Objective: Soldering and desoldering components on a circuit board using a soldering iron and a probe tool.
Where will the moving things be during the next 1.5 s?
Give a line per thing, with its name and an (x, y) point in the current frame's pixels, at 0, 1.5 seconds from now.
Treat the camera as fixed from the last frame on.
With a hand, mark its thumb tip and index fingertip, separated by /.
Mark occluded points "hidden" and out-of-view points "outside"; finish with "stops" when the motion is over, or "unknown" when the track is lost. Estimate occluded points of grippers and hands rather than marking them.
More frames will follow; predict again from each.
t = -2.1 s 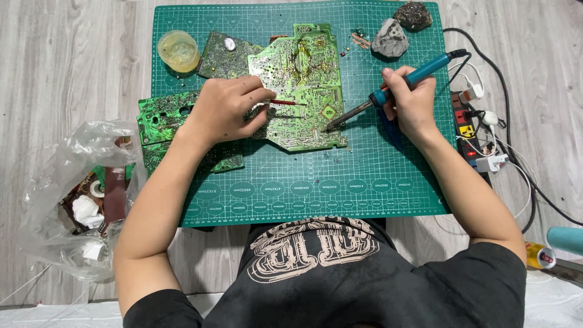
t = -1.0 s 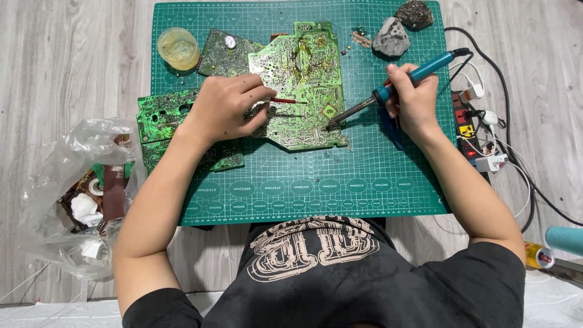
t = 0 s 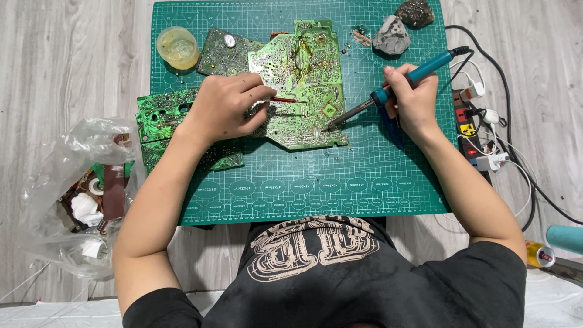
teal-handled soldering iron: (392, 87) (404, 108)
right hand: (388, 68)/(386, 86) (392, 91)/(395, 107)

